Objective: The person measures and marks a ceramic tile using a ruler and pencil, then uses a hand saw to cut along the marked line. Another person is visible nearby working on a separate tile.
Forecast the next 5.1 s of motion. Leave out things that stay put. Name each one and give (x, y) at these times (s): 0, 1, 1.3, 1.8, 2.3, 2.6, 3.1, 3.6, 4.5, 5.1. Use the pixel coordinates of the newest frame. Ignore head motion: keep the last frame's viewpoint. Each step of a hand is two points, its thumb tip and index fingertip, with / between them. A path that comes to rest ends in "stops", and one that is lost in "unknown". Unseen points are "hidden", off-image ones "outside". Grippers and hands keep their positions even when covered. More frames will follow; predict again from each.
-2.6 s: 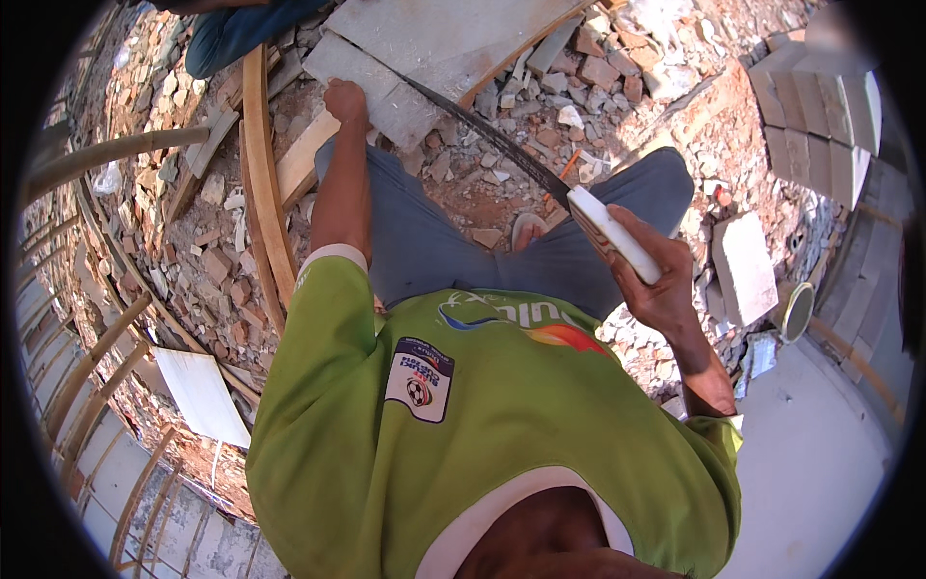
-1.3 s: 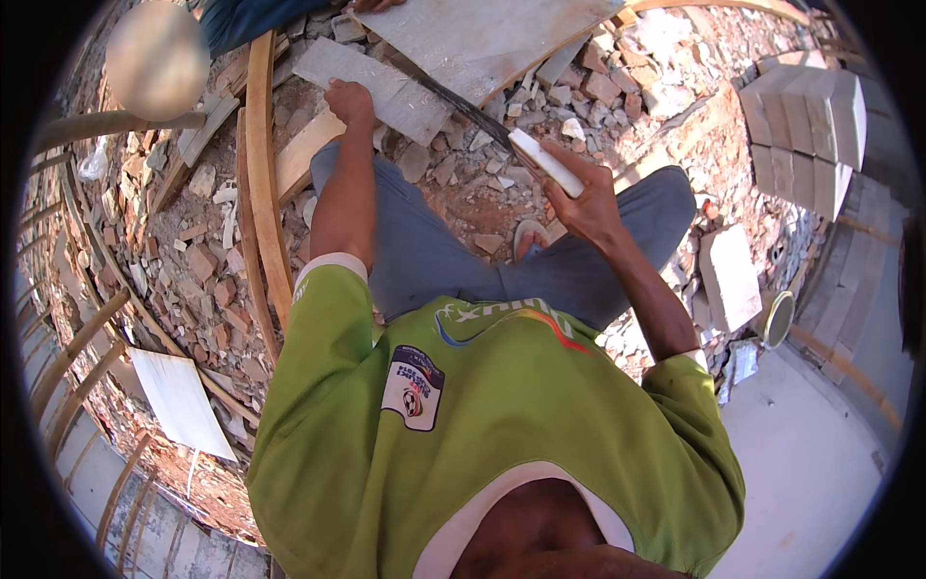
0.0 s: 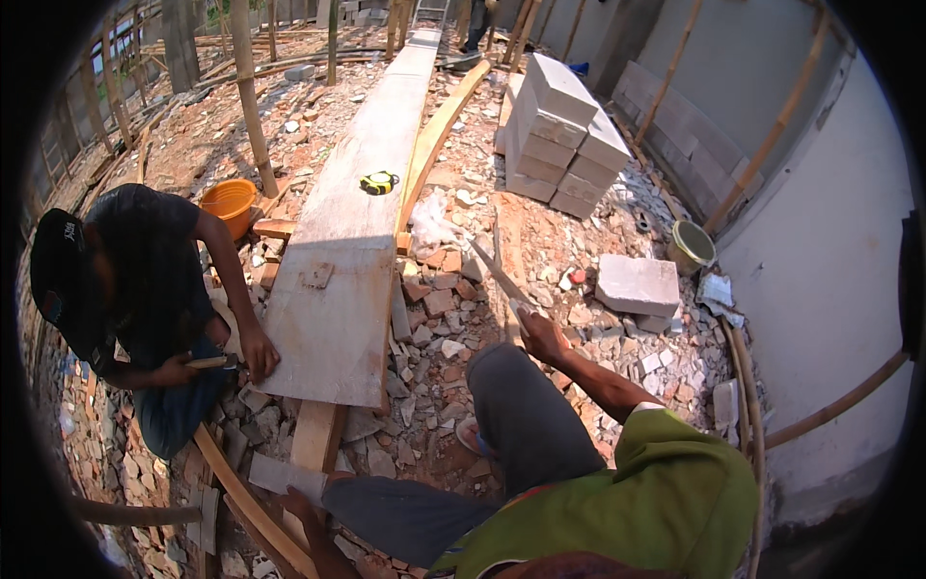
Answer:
hand saw with blue blade: (506, 285) (478, 320) stops
left hand: (283, 483)/(277, 487) (419, 476)/(396, 444) (443, 458)/(425, 442) (427, 456)/(408, 448) (417, 463)/(401, 447) (418, 456)/(401, 441) (429, 445)/(409, 432) (429, 446)/(409, 431) (425, 453)/(404, 437) (406, 479)/(387, 470)
right hand: (526, 331)/(521, 311) (406, 306)/(385, 287) (409, 365)/(389, 356) (408, 369)/(392, 357) (403, 383)/(392, 368) (421, 364)/(411, 348) (449, 290)/(461, 268) (447, 328)/(436, 301) (455, 291)/(446, 272) (420, 371)/(402, 357)

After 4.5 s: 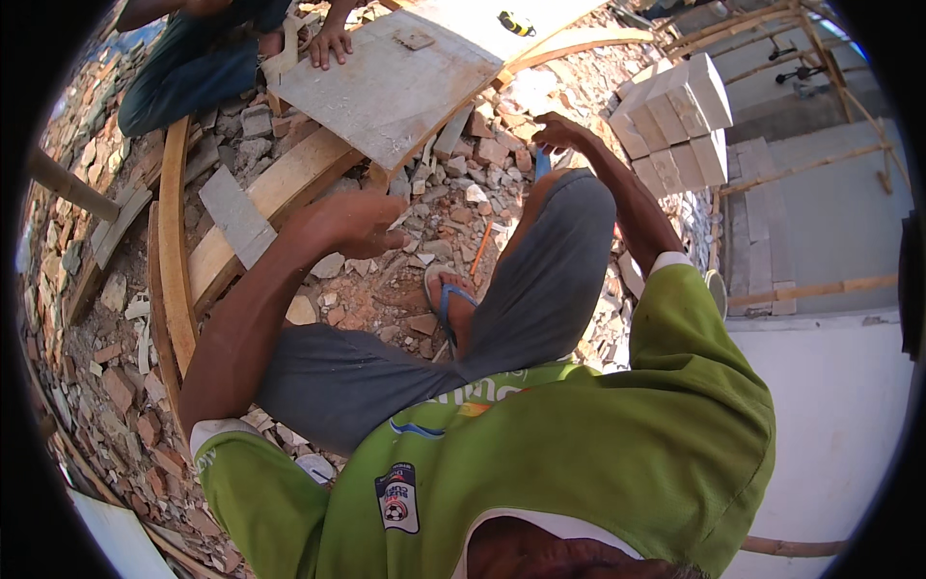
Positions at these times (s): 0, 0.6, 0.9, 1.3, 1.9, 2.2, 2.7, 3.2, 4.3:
left hand: (403, 245)/(391, 217) (357, 267)/(342, 248) (349, 241)/(332, 229) (283, 224)/(267, 203) outside/(333, 386) unknown
right hand: (529, 139)/(529, 122) (439, 188)/(429, 168) (486, 162)/(475, 147) (498, 188)/(487, 173) (488, 178)/(480, 169) (466, 177)/(460, 173) (475, 177)/(471, 170) unknown

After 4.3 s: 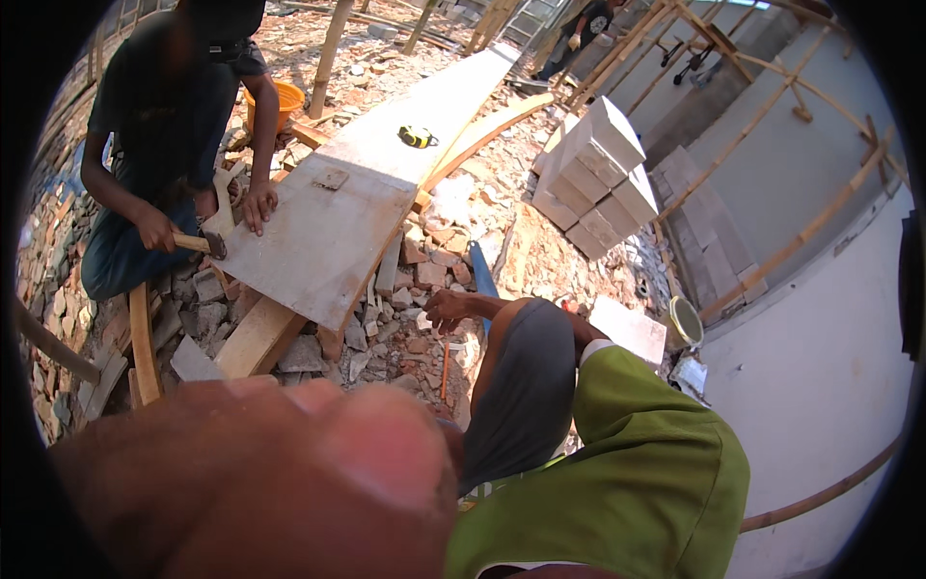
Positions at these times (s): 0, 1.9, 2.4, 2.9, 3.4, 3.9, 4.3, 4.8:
long wood-framed board panel: (368, 166) (368, 166) (368, 166) (368, 166) (368, 166) (386, 148) (371, 150) (387, 147)

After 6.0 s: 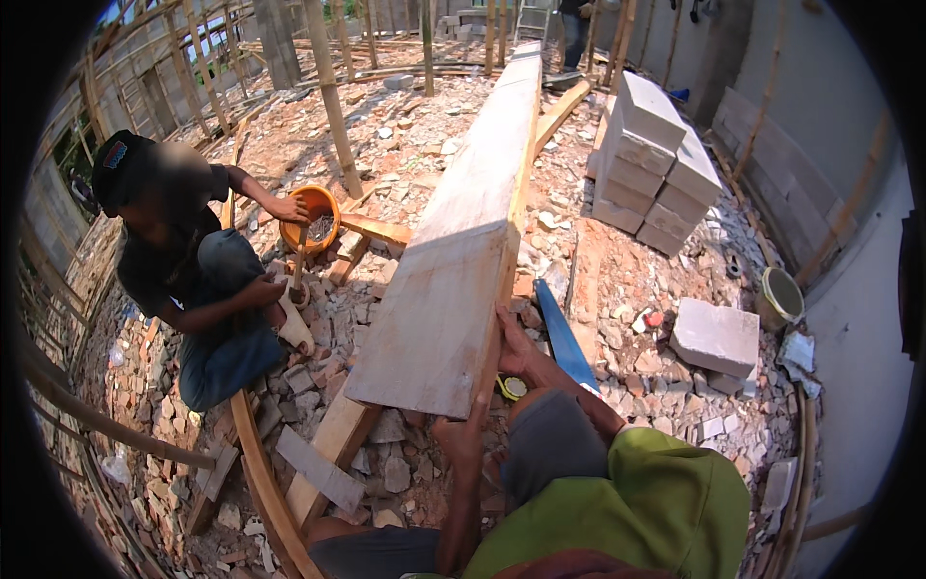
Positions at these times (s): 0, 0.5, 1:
long wood-framed board panel: (466, 224) (431, 205) (405, 196)
left hand: (480, 395)/(462, 394) (345, 349)/(361, 346) (280, 326)/(299, 321)
right hand: (498, 300)/(470, 313) (382, 273)/(383, 275) (320, 266)/(351, 260)

